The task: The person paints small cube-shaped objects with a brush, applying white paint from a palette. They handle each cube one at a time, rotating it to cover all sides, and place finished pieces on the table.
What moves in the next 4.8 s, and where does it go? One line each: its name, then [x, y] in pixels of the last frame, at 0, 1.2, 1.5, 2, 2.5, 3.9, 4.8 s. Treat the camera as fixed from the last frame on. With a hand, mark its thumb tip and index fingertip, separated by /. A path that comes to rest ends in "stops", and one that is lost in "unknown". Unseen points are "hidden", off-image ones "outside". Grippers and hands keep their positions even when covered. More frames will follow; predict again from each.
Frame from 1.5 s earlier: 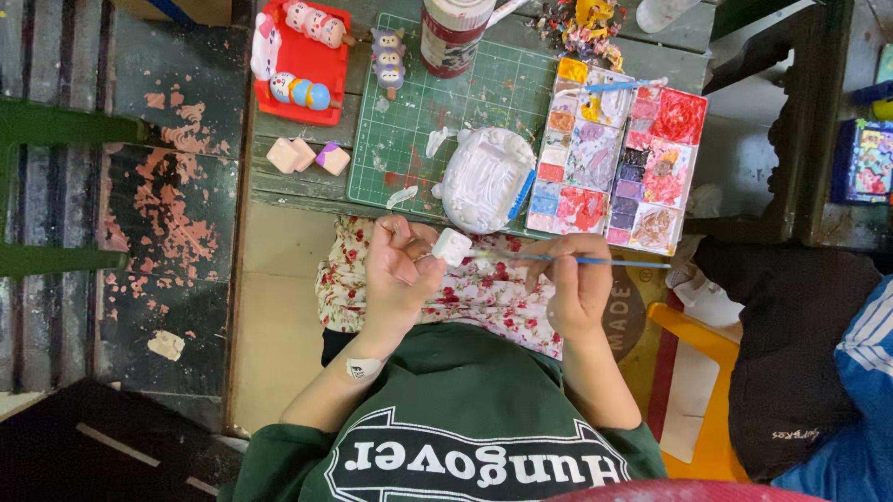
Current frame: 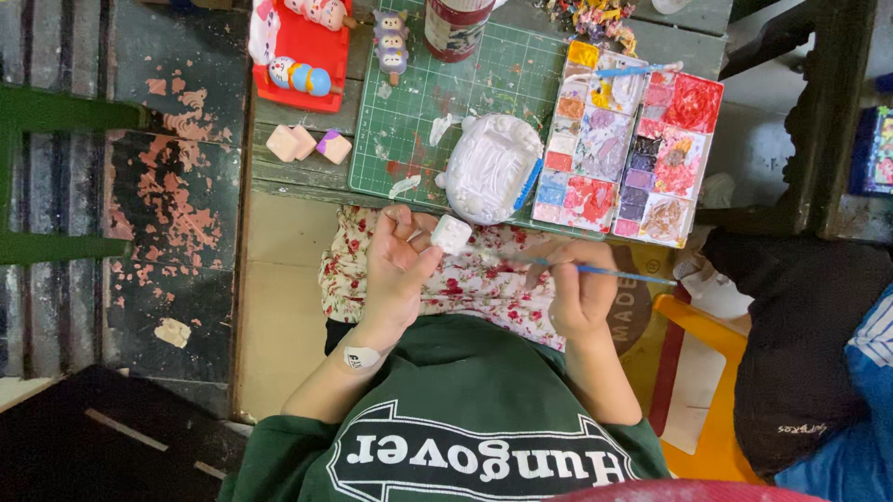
white painted cube: [451, 234] [452, 223] [453, 225] [457, 233] [458, 240] [406, 199] [422, 213]
blue-handled paintbrush: [576, 268] [558, 305] [572, 291] [564, 297] [579, 297] [542, 235] [553, 237]
left hand: [439, 251]/[412, 223] [438, 245]/[457, 234] [439, 247]/[458, 235] [438, 250]/[461, 246] [450, 264]/[434, 228] [409, 212]/[380, 173] [406, 226]/[393, 195]
right hand: [567, 262]/[566, 256] [543, 290]/[544, 298] [562, 292]/[557, 297] [562, 291]/[559, 291] [577, 293]/[576, 285] [539, 232]/[533, 228] [561, 233]/[553, 231]

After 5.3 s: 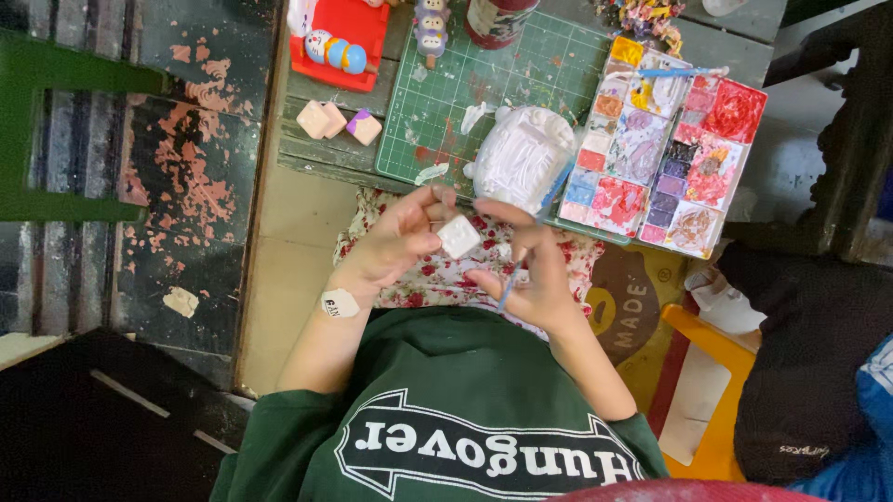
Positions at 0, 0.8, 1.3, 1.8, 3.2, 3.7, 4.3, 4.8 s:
white painted cube: [458, 237] [431, 181] [428, 124] stops
peach cube with purple patch: [364, 127] [364, 127] [364, 127] [364, 127] [447, 206] [467, 228] [460, 227] [467, 233]
blue-handled paintbrush: [522, 254] [600, 231] [622, 236] [696, 243] [658, 179] [612, 271] [600, 285] [560, 240]
left hand: [437, 243]/[454, 201] [431, 197]/[405, 154] [409, 114]/[400, 85] [354, 160]/[333, 114] [442, 227]/[430, 182] [457, 248]/[445, 214] [451, 249]/[434, 223] [449, 244]/[457, 213]
right hand: [476, 274]/[521, 253] [590, 240]/[571, 226] [620, 249]/[596, 233] [726, 283]/[694, 241] [655, 169]/[645, 166] [611, 266]/[603, 254] [590, 278]/[571, 263] [594, 229]/[569, 230]

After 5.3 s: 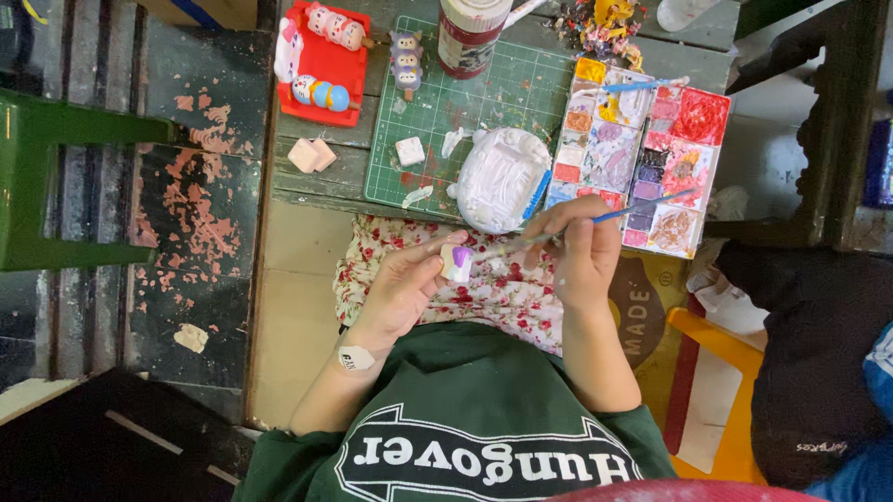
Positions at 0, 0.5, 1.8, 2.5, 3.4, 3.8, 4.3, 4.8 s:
blue-handled paintbrush: [579, 223] [582, 216] [584, 259] [596, 218] [600, 219] [569, 234] [585, 218] [614, 200]
left hand: [437, 261]/[458, 242] [436, 262]/[456, 244] [451, 275]/[451, 240] [457, 268]/[444, 251] [461, 273]/[443, 270] [461, 271]/[434, 269] [464, 270]/[426, 264] [454, 271]/[416, 248]
right hand: [577, 221]/[554, 228] [576, 218]/[553, 228] [556, 250]/[542, 249] [585, 209]/[568, 220] [588, 215]/[570, 225] [575, 212]/[557, 226] [572, 212]/[554, 226] [604, 191]/[592, 197]

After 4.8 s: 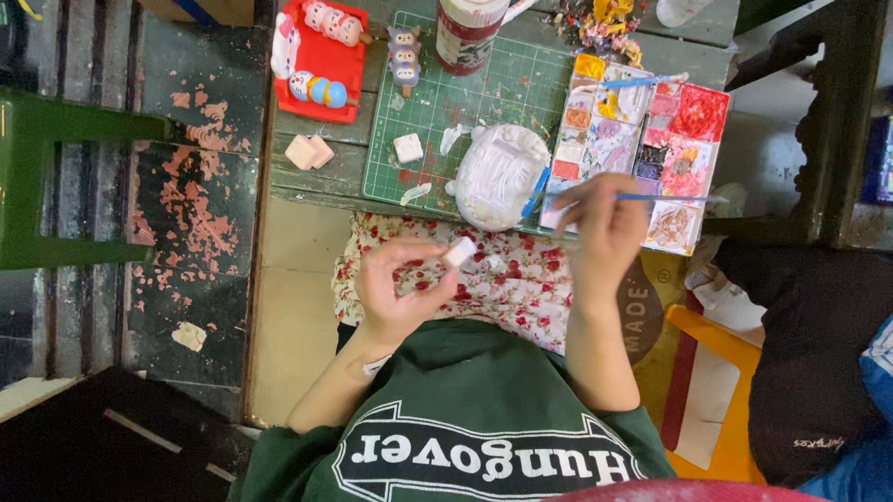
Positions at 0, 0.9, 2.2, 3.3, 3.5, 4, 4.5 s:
peach cube with purple patch: [459, 252] [418, 238] [451, 246] stops
blue-handled paintbrush: [614, 197] [667, 188] [614, 256] [569, 267] [584, 250] [579, 236] [573, 230]
left hand: [453, 269]/[414, 245] [408, 250]/[396, 215] [435, 253]/[433, 220] [439, 254]/[440, 225] [436, 254]/[442, 225] [434, 250]/[442, 227] [435, 250]/[450, 230]
right hand: [604, 187]/[592, 193] [681, 182]/[675, 181] [615, 244]/[600, 241] [602, 255]/[577, 252] [598, 246]/[572, 245] [596, 238]/[569, 239] [598, 225]/[571, 230]

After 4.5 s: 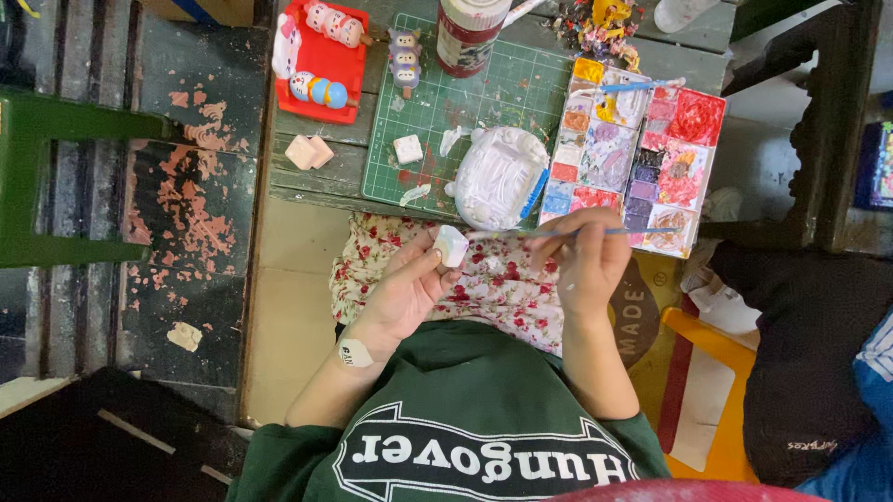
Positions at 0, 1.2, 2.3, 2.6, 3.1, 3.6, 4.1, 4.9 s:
peach cube with purple patch: [451, 245] [456, 256] [421, 239] [417, 233] [438, 235] [447, 244] [467, 272] [462, 264]
blue-handled paintbrush: [572, 233] [580, 251] [659, 182] [640, 171] [636, 165] [606, 252] [594, 248] [567, 330]
left hand: [433, 252]/[449, 232] [447, 265]/[412, 254] [424, 255]/[382, 227] [411, 247]/[396, 215] [425, 244]/[429, 217] [441, 247]/[459, 227] [463, 281]/[478, 243] [459, 274]/[468, 238]
right hand: [597, 228]/[570, 232] [593, 241]/[584, 244] [653, 168]/[648, 169] [637, 154]/[628, 156] [637, 150]/[626, 154] [605, 242]/[599, 244] [588, 247]/[576, 247] [555, 317]/[541, 306]

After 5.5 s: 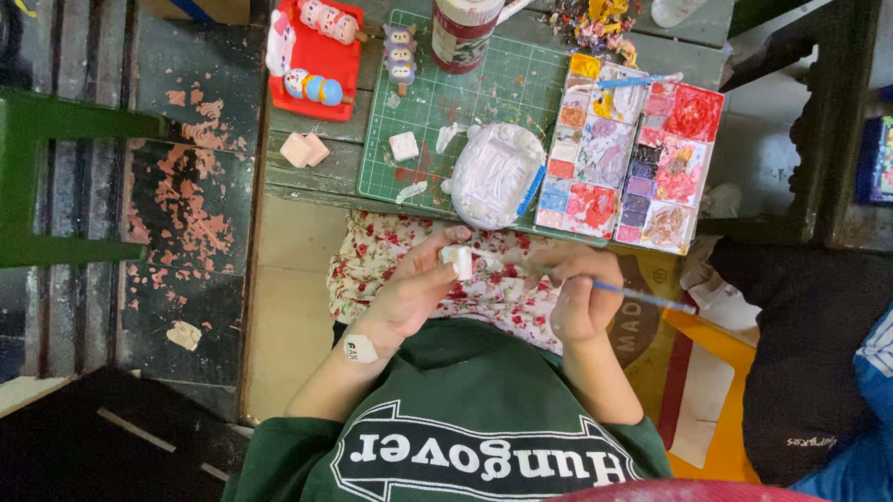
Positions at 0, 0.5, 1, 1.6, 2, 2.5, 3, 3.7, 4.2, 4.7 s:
peach cube with purple patch: [456, 261] [455, 260] [451, 258] [367, 196] [395, 187] [404, 215] [414, 218] [448, 241] stops
blue-handled paintbrush: [586, 282] [579, 293] [571, 293] [561, 239] [507, 220] [550, 250] [546, 289] [567, 274] [566, 247] [559, 245]
left hand: [453, 269]/[465, 235] [450, 267]/[463, 233] [447, 266]/[459, 231] [377, 206]/[357, 160] [400, 201]/[390, 152] [410, 230]/[386, 173] [402, 219]/[436, 192] [451, 250]/[429, 196] [448, 242]/[410, 210] [448, 242]/[412, 214]
right hand: [577, 279]/[561, 275] [573, 292]/[558, 283] [564, 292]/[550, 282] [570, 236]/[555, 235] [488, 212]/[489, 210] [540, 243]/[543, 237] [527, 283]/[533, 274] [562, 273]/[558, 266] [557, 238]/[547, 238] [557, 235]/[544, 237]

